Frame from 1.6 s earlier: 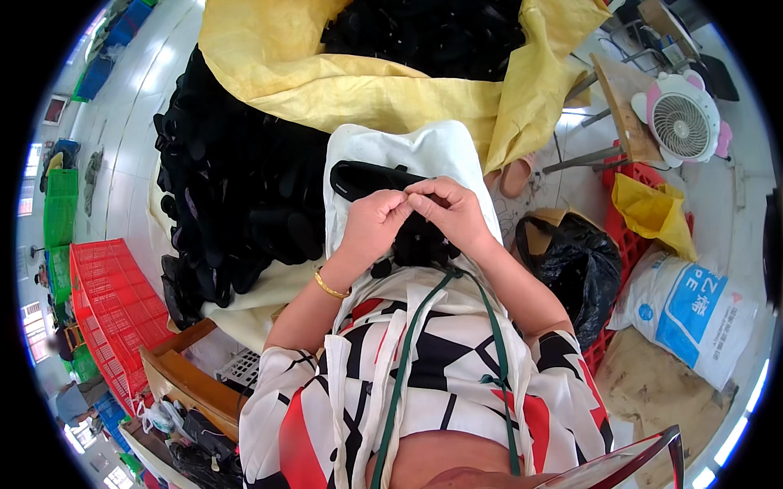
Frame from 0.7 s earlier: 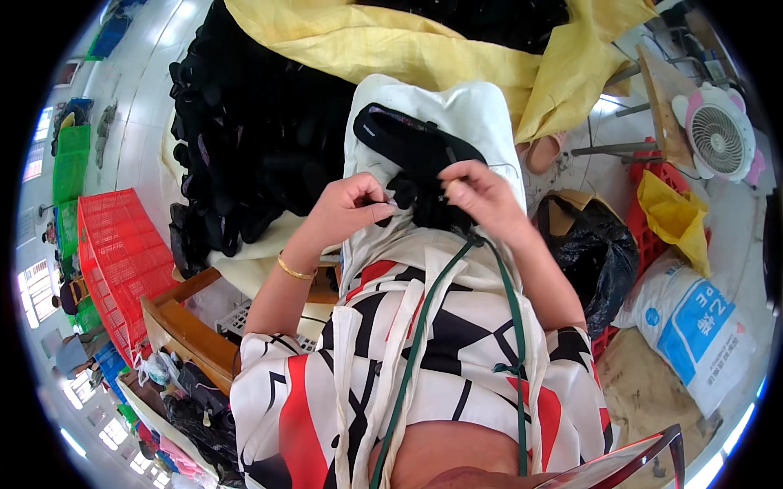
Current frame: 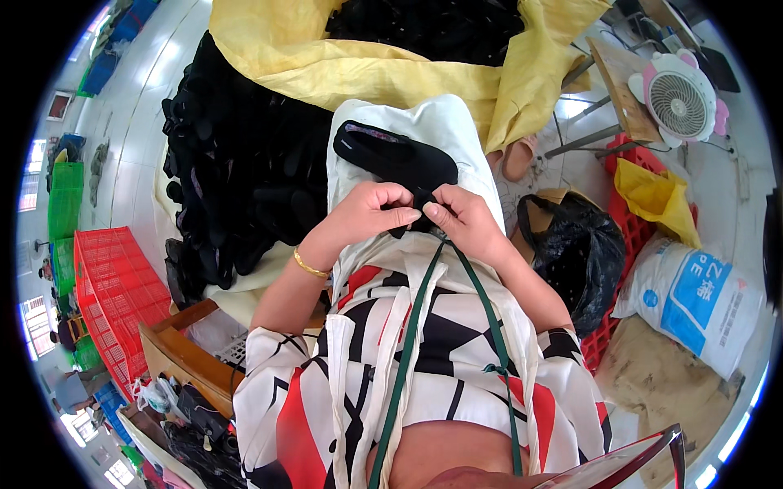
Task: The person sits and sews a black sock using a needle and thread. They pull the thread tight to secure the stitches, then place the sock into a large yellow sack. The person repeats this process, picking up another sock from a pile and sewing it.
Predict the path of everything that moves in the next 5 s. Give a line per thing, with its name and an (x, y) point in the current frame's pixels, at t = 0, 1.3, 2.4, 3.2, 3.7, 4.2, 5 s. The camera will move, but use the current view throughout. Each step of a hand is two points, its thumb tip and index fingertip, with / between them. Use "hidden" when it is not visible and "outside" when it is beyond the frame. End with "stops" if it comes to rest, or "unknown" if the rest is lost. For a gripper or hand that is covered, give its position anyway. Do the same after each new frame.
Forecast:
black bow with silver center: (417, 205) (433, 236) (435, 218) (437, 237) (440, 235) (441, 243) (441, 250)
sewing needle with thread: hidden (501, 211) (446, 199) (450, 224) (456, 205) (454, 239) (448, 244)
left hand: (414, 213)/(407, 218) (426, 243)/(426, 229) (436, 231)/(436, 214) (427, 242)/(438, 214) (431, 243)/(431, 208) (431, 247)/(432, 237) (432, 257)/(440, 244)
right hand: (427, 206)/(439, 211) (507, 217)/(498, 212) (449, 216)/(445, 214) (464, 238)/(458, 230) (464, 220)/(459, 220) (471, 244)/(465, 240) (463, 256)/(457, 254)

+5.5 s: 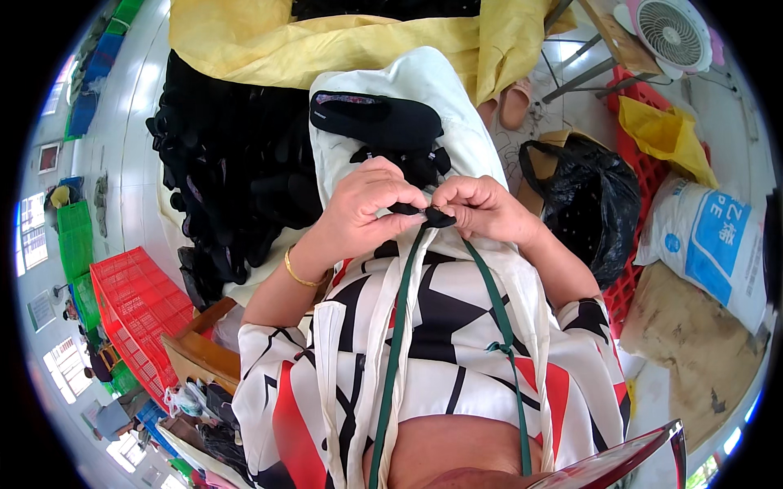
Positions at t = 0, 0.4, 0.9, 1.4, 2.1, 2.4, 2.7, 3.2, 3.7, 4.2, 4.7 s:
black bow with silver center: (425, 213) (426, 209) (418, 185) (410, 176) (463, 161) (482, 164) (483, 164) (473, 169) (435, 174) (430, 150) (426, 147)
sewing needle with thread: (434, 182) (435, 169) (436, 155) hidden hidden hidden hidden hidden hidden hidden hidden
scissors on green strap: hidden hidden hidden (440, 197) (499, 174) (490, 174) (483, 172) (525, 166) (511, 190) (498, 210) (498, 210)
left hand: (418, 223)/(419, 206) (422, 221)/(423, 205) (408, 193)/(402, 184) (403, 183)/(402, 172) (444, 168)/(453, 167) (465, 174)/(475, 173) (467, 179)/(476, 175) (457, 179)/(464, 178) (440, 179)/(444, 171) (424, 156)/(415, 150) (427, 164)/(423, 149)
right hand: (443, 213)/(437, 211) (443, 206)/(437, 199) (446, 162)/(439, 151) (452, 149)/(462, 156) (506, 192)/(502, 181) (503, 194)/(505, 186) (496, 189)/(503, 185) (529, 180)/(546, 160) (467, 207)/(464, 194) (468, 146)/(475, 130) (407, 164)/(406, 158)

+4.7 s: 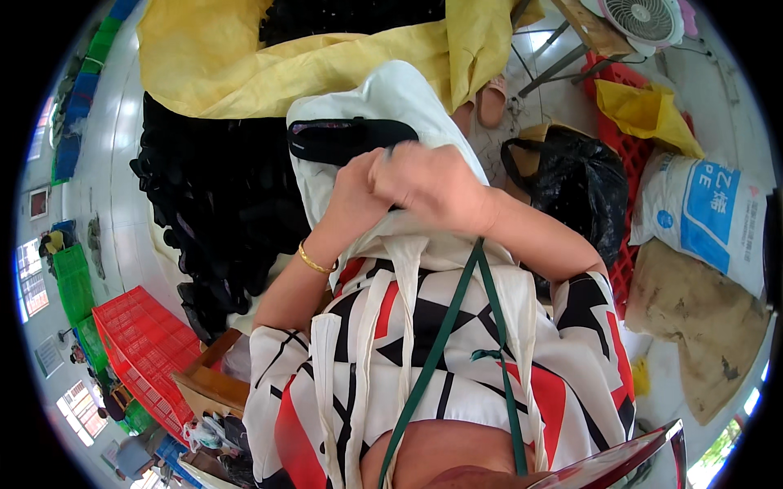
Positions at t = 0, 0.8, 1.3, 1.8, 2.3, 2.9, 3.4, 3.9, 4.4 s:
black cloth shoe: (350, 139) (350, 139) (363, 146) (361, 134) (370, 138) (370, 126) (374, 128) (373, 129) (367, 135)
black bow with silver center: (407, 167) (401, 163) (406, 124) hidden hidden hidden hidden (386, 149) hidden
sewing needle with thread: hidden hidden hidden (380, 125) (419, 112) (397, 127) (398, 129) (397, 130) (386, 118)
left hand: (409, 184)/(404, 169) (390, 159)/(391, 156) (376, 140)/(358, 147) (371, 135)/(364, 131) (359, 122)/(363, 131) (383, 126)/(380, 131) (386, 129)/(385, 134) (384, 127)/(382, 131) (390, 131)/(393, 141)
right hand: (388, 191)/(387, 186) (411, 163)/(414, 156) (417, 125)/(408, 132) (380, 150)/(381, 143) (430, 116)/(425, 113) (412, 135)/(408, 133) (410, 137)/(408, 136) (407, 139)/(407, 135) (406, 122)/(408, 114)

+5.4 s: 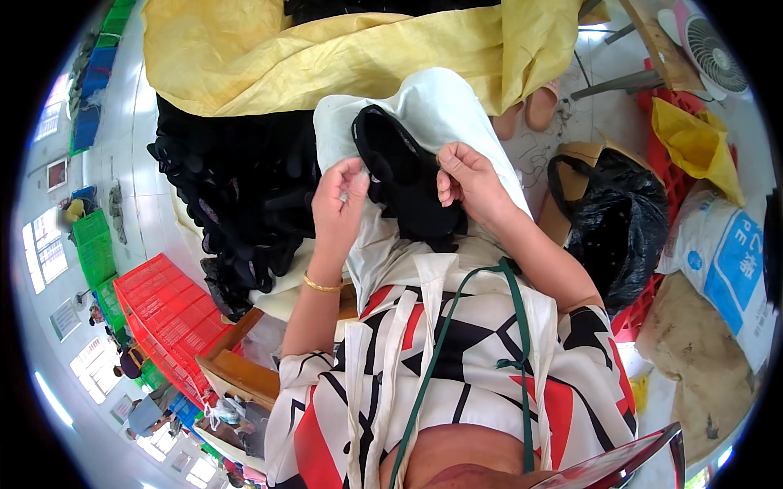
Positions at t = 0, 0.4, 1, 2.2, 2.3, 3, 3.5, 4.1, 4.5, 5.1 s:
black bow with silver center: hidden (406, 169) (411, 182) (419, 192) (418, 193) (441, 197) (441, 200) (429, 198) (426, 214) (424, 215)
sewing needle with thread: hidden hidden (467, 160) (425, 192) (425, 193) hidden hidden hidden hidden (496, 174)
left hand: (371, 178)/(361, 161) (410, 173)/(409, 174) (402, 177)/(410, 178) (407, 187)/(411, 176) (408, 188)/(412, 177) (432, 203)/(430, 193) (434, 205)/(432, 197) (430, 206)/(423, 196) (425, 211)/(423, 200) (425, 221)/(418, 213)
right hand: (443, 151)/(441, 164) (466, 149)/(462, 157) (482, 162)/(474, 162) (443, 199)/(436, 193) (443, 201)/(436, 195) (447, 200)/(443, 203) (440, 205)/(444, 183) (437, 192)/(436, 169) (433, 228)/(421, 218) (516, 148)/(505, 140)

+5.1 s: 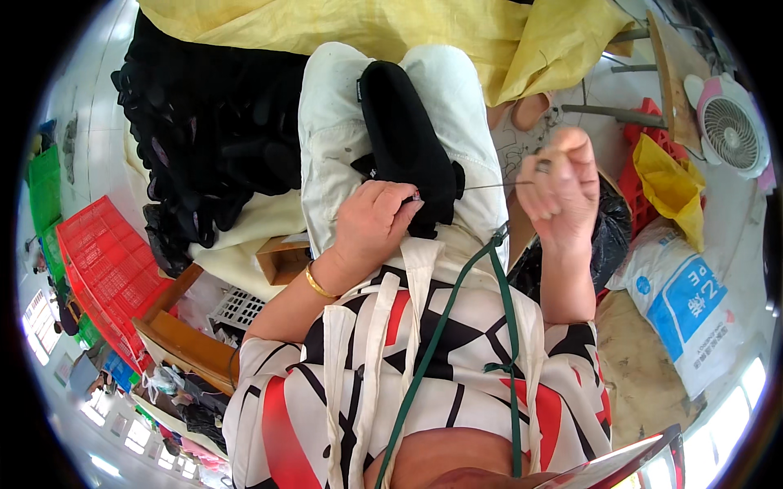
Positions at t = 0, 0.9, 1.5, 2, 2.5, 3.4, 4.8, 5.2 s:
black cloth shoe: (405, 141) (379, 150) (382, 144) (383, 141) (379, 141) (377, 144) (381, 144) (395, 144)
black bow with silver center: (415, 198) (383, 204) (385, 203) (390, 201) (389, 200) (388, 198) (386, 203) hidden
sewing needle with thread: (526, 182) (486, 146) (387, 191) (386, 191) (367, 193) hidden (389, 200) hidden
left hand: (414, 204)/(409, 194) (373, 214)/(380, 204) (373, 217)/(377, 205) (376, 217)/(379, 205) (377, 221)/(382, 205) (380, 207)/(379, 197) (376, 210)/(371, 200) (388, 220)/(386, 214)
right hand: (553, 163)/(546, 152) (502, 135)/(487, 141) (404, 198)/(400, 192) (405, 196)/(397, 189) (383, 187)/(385, 175) (390, 124)/(388, 143) (406, 211)/(401, 204) (408, 204)/(407, 200)

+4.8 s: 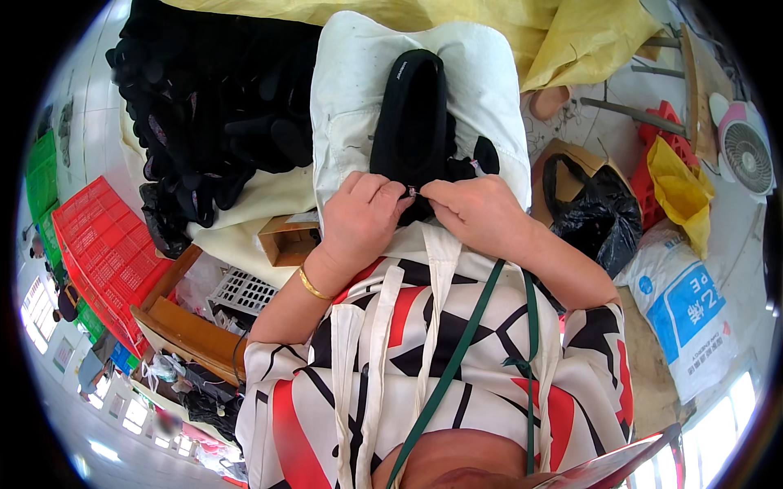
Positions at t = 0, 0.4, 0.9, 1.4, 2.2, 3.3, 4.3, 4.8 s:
black cloth shoe: (410, 128) (418, 131) (404, 128) (398, 132) (414, 134) (409, 131) (407, 166) (398, 161)
black bow with silver center: (412, 192) hidden hidden hidden (419, 193) (414, 171) (382, 114) (382, 140)
sewing needle with thread: (418, 191) hidden hidden hidden hidden (467, 129) (413, 112) (388, 105)
left hand: (403, 200)/(401, 191) (415, 211)/(414, 205) (421, 198)/(413, 196) (419, 207)/(415, 200) (406, 201)/(414, 191) (397, 198)/(383, 196) (365, 131)/(350, 130) (373, 152)/(360, 143)
right hand: (437, 204)/(431, 195) (438, 195)/(436, 191) (431, 166)/(436, 162) (422, 169)/(426, 168) (467, 159)/(463, 152) (487, 126)/(489, 118) (409, 115)/(409, 96) (397, 143)/(384, 125)

